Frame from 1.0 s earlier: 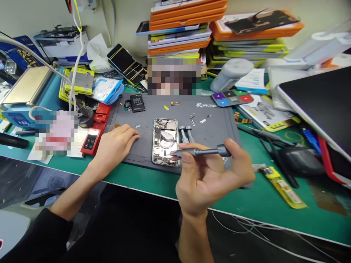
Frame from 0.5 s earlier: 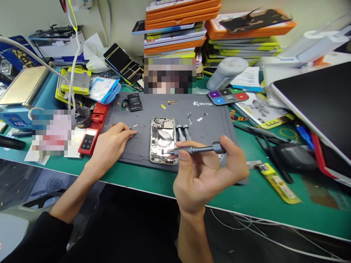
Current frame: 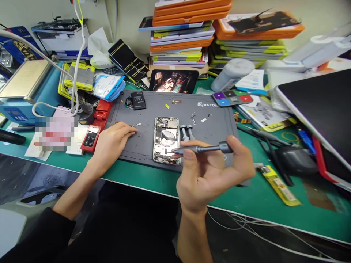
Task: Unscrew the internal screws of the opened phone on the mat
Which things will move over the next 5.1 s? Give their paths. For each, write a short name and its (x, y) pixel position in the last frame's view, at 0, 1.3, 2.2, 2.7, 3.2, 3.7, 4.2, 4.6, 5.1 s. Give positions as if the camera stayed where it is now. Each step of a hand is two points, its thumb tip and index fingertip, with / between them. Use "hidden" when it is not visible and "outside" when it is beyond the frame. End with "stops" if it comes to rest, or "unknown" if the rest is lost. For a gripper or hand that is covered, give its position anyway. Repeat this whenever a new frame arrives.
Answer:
gray precision screwdriver: (203, 149) (169, 133) (161, 135) (165, 136) (175, 139) (213, 135) (188, 133) stops
left hand: (131, 133)/(137, 132) (149, 150)/(148, 152) (149, 150)/(147, 152) (150, 149)/(148, 148) (149, 149)/(148, 149) (143, 146)/(142, 152) (142, 147)/(141, 155) (144, 147)/(142, 153) (148, 149)/(148, 150)
right hand: (180, 152)/(230, 135) (162, 144)/(181, 124) (163, 146)/(169, 123) (162, 147)/(177, 125) (164, 150)/(190, 129) (206, 136)/(211, 119) (183, 134)/(188, 138) (182, 138)/(188, 136) (184, 143)/(216, 124)

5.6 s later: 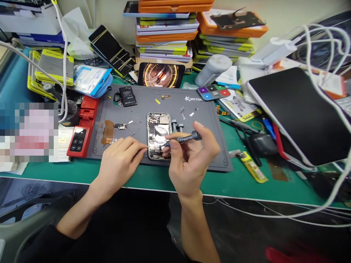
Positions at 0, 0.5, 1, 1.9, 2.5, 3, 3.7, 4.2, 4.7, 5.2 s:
gray precision screwdriver: (183, 139) (172, 141) (163, 143) (171, 147) (171, 151) (179, 148) (158, 153) (156, 151) (157, 148) (159, 149)
right hand: (171, 143)/(189, 127) (165, 147)/(180, 130) (157, 148)/(166, 134) (169, 151)/(176, 133) (165, 152)/(179, 131) (167, 150)/(192, 130) (159, 144)/(156, 143) (157, 145)/(157, 147) stops

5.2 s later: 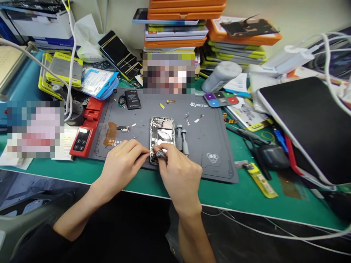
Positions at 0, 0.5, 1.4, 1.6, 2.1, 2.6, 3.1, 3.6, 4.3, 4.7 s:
gray precision screwdriver: (160, 153) (163, 153) (166, 159) (170, 162) (167, 167) (170, 169) (178, 169) (178, 169) (178, 168) (182, 169)
left hand: (148, 153)/(147, 154) (148, 153)/(147, 154) (148, 154)/(147, 155) (148, 154)/(147, 153) (148, 151)/(148, 151) (153, 149)/(153, 150) (155, 155)/(155, 155) (117, 140)/(116, 142) (119, 137)/(119, 136) (118, 138)/(121, 135)
right hand: (159, 148)/(160, 150) (160, 149)/(159, 151) (161, 151)/(161, 151) (165, 150)/(164, 151) (162, 154)/(161, 162) (164, 155)/(160, 161) (169, 154)/(165, 155) (169, 155)/(165, 155) (168, 154)/(165, 154) (171, 153)/(167, 152)

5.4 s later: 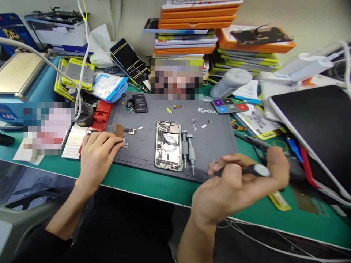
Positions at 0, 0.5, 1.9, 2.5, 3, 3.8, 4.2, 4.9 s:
gray precision screwdriver: (241, 171) (241, 172) (186, 152) (168, 152) (167, 150) (174, 154) (172, 154) (198, 155)
left hand: (122, 144)/(122, 141) (122, 142)/(121, 142) (152, 158)/(153, 157) (149, 156)/(150, 156) (149, 156)/(150, 155) (158, 158)/(156, 156) (157, 158)/(157, 155) (152, 155)/(152, 158)
right hand: (225, 165)/(270, 145) (220, 163)/(257, 143) (169, 154)/(193, 138) (158, 154)/(169, 141) (167, 156)/(172, 135) (165, 160)/(186, 143) (167, 161)/(187, 144) (183, 158)/(219, 142)

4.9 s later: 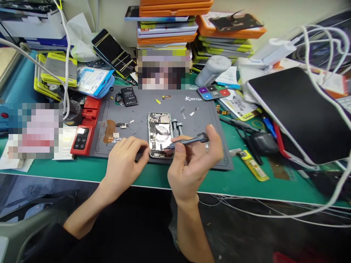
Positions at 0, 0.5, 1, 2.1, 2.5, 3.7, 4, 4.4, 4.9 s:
gray precision screwdriver: (188, 142) (179, 143) (171, 144) (169, 145) (171, 144) (171, 144) (171, 144) (177, 143) (179, 147)
left hand: (146, 148)/(146, 150) (146, 147)/(144, 154) (144, 147)/(145, 149) (146, 148)/(145, 151) (147, 148)/(145, 151) (146, 148)/(145, 151) (147, 148)/(145, 151) (147, 148)/(146, 151) (152, 152)/(151, 153)
right hand: (175, 146)/(206, 126) (170, 148)/(192, 129) (161, 149)/(178, 133) (164, 151)/(179, 132) (162, 151)/(181, 133) (161, 150)/(178, 134) (170, 151)/(182, 132) (166, 150)/(190, 130) (168, 151)/(194, 133)

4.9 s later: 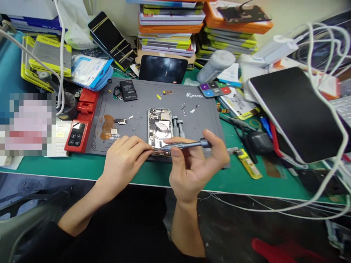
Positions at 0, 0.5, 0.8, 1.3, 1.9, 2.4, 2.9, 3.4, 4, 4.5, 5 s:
gray precision screwdriver: (182, 130) (182, 130) (181, 133) (185, 131) (186, 144) (174, 145) (167, 150) (171, 148) (180, 147) (198, 149) (158, 151)
gray precision screwdriver: (184, 145) (194, 126) (193, 126) (191, 126) (187, 126) stops
left hand: (151, 150)/(150, 150) (148, 146)/(146, 148) (146, 146)/(145, 148) (146, 146)/(145, 149) (147, 145)/(146, 146) (141, 142)/(142, 145) (141, 141)/(141, 147) (144, 143)/(143, 147) (150, 149)/(149, 149) (144, 144)/(144, 146) (141, 143)/(142, 148)
right hand: (169, 149)/(200, 131) (191, 128)/(194, 114) (182, 127)/(181, 125) (174, 126)/(176, 130) (171, 147)/(193, 128) (163, 148)/(180, 130) (164, 152)/(173, 136) (166, 153)/(179, 134) (162, 150)/(187, 133) (185, 148)/(191, 134) (159, 148)/(154, 145)

